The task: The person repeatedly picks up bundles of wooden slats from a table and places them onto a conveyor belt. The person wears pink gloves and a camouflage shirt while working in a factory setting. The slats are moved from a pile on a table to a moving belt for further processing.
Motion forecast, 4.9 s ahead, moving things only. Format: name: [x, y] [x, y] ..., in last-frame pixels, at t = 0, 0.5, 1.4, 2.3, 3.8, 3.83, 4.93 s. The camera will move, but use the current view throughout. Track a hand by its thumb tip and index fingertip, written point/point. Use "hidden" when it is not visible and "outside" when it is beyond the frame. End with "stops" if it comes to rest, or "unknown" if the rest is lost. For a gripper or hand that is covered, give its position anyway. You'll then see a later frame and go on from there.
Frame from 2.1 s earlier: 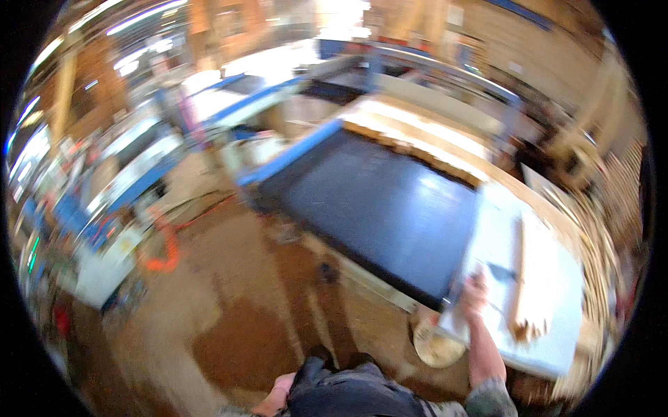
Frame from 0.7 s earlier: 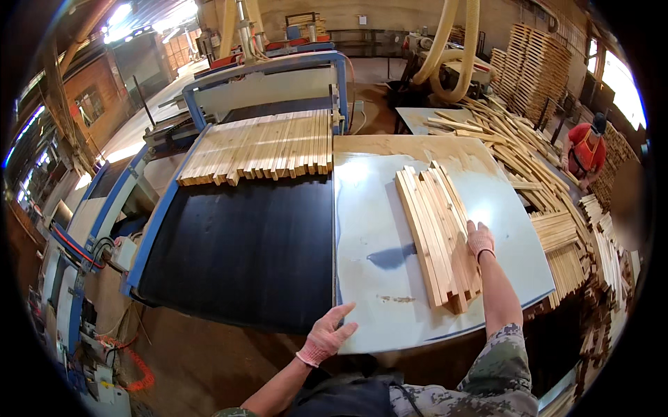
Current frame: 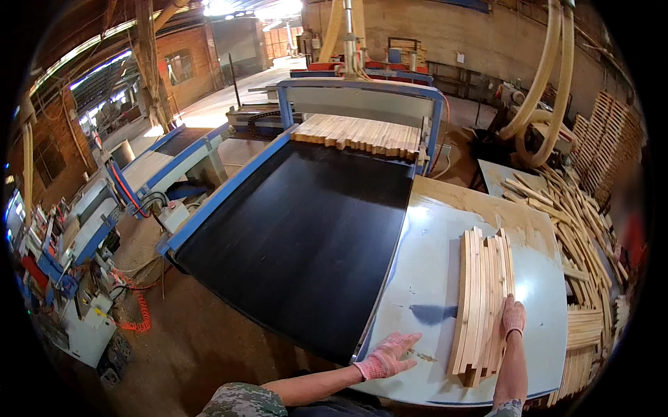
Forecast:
small bundle of wooden slats: [482, 302] [440, 302] [237, 230] [254, 201] hidden hidden hidden
left hand: [414, 361]/[419, 333] [420, 349]/[412, 318] [186, 327]/[183, 322] [280, 339]/[279, 343] outside/[483, 413] outside/[488, 416] unknown
right hand: [512, 296]/[514, 309] [461, 307]/[473, 318] [240, 235]/[252, 243] outside outside outside unknown

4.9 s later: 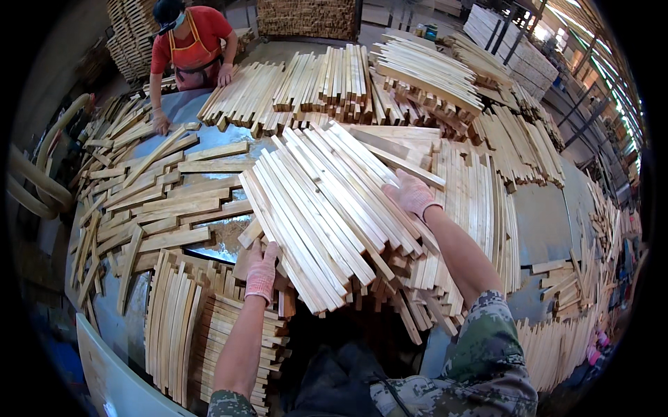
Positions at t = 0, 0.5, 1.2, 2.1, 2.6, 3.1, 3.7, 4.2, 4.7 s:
single wooden slat: [397, 162] [397, 162] [370, 145] [370, 136] [372, 150] [372, 165] hidden hidden hidden
left hand: [274, 243]/[258, 238] [277, 258]/[259, 249] stops
right hand: [385, 188]/[400, 173] [357, 192]/[367, 181] [393, 172]/[400, 133] [408, 150]/[410, 143] [407, 179]/[411, 171] [398, 195]/[406, 183] [410, 157]/[407, 136] [427, 149]/[424, 138] [452, 201]/[450, 177]

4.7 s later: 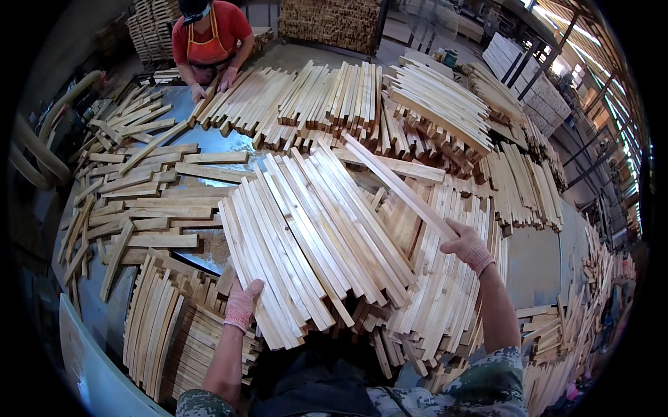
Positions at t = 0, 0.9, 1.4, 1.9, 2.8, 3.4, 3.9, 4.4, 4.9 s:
wide bundle of pale wooden slats: [313, 242] [316, 243] [314, 241] [316, 240] [313, 240] [308, 237] [309, 244] [246, 273] [152, 387]
single wooden slat: [402, 190] [375, 200] [370, 199] hidden hidden hidden hidden hidden hidden
single wooden slat: [397, 166] [382, 161] [380, 162] [384, 187] hidden hidden hidden hidden hidden
left hand: [260, 283]/[245, 267] [258, 289]/[242, 274] [259, 288]/[242, 274] [258, 285]/[243, 268] [251, 270]/[244, 267] [256, 267]/[253, 260] [254, 276]/[253, 266] [225, 312]/[224, 299] outside/[161, 406]
right hand: [441, 247]/[443, 221] [418, 178]/[421, 156] [418, 184]/[419, 169] [404, 234]/[406, 209] [391, 222]/[392, 220] [391, 243]/[385, 226] [397, 253]/[392, 229] [379, 262]/[364, 227] [223, 349]/[202, 313]

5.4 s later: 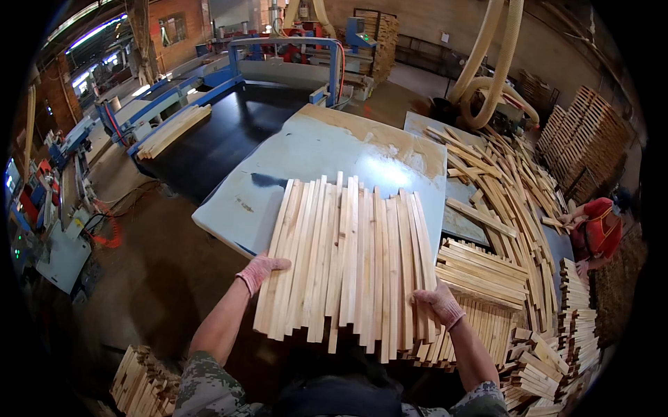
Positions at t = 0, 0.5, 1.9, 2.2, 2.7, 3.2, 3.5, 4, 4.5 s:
wide bundle of pale wooden slats: [350, 263] [319, 218] [203, 142] [199, 139] [208, 148] [217, 136] hidden hidden hidden
left hand: [288, 265]/[287, 252] [276, 213]/[265, 204] [189, 143]/[185, 134] [183, 142]/[178, 134] [190, 141]/[199, 139] [238, 286]/[247, 291] [250, 296]/[251, 291] [308, 340]/[304, 334] outside
right hand: [415, 293]/[416, 276] [373, 255]/[383, 247] [226, 152]/[237, 160] [217, 148]/[232, 153] [183, 191]/[188, 187] [231, 348]/[229, 351] [214, 369]/[209, 365] [224, 397]/[222, 397] outside

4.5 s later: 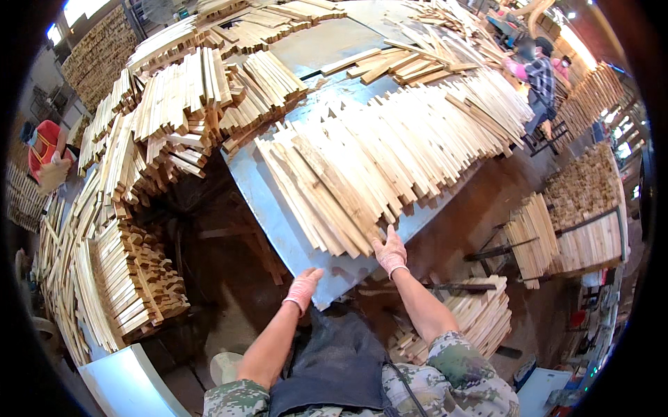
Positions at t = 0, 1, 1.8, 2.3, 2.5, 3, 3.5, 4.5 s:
handful of darker wooden slats: [336, 194] [340, 191] [347, 230] [492, 329] [500, 354] [482, 353] [475, 351] [478, 327]
left hand: [319, 271]/[318, 269] [363, 247]/[349, 247] [298, 313]/[294, 307] [298, 310]/[297, 305] [304, 316]/[302, 315] [296, 324]/[293, 323] [298, 329]/[295, 325] [269, 311]/[268, 310]
right hand: [374, 242]/[391, 228] [370, 243]/[380, 228] [331, 245]/[354, 214] [459, 352]/[483, 336] [471, 363]/[493, 362] [465, 354]/[483, 353] [462, 351]/[475, 356] [397, 245]/[412, 235]

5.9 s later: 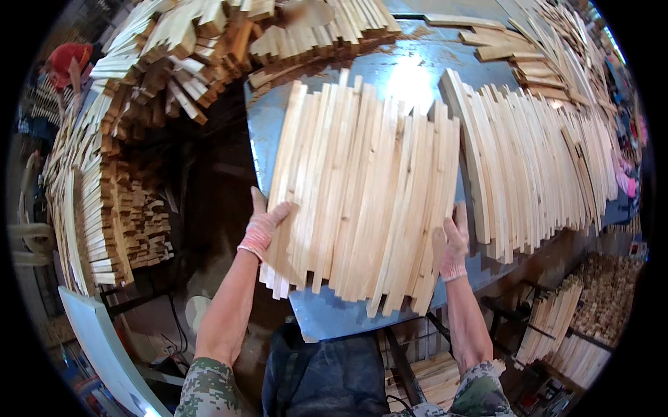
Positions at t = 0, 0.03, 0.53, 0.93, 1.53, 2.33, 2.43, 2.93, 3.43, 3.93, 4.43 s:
wide bundle of pale wooden slats: [360, 196] [358, 199] [345, 261] [335, 280] [153, 337] outside outside outside outside outside outside
left hand: [291, 205]/[259, 192] [289, 211]/[259, 197] [287, 300]/[282, 284] [284, 330]/[280, 304] [172, 385]/[161, 356] outside outside outside outside outside outside
right hand: [448, 219]/[454, 203] [448, 223]/[453, 208] [416, 282]/[417, 267] [426, 284]/[423, 274] [218, 326]/[225, 304] [128, 388]/[126, 378] [124, 386]/[123, 376] [123, 396]/[122, 389] [132, 412]/[133, 402] [138, 416]/[131, 401] [126, 392]/[113, 374]

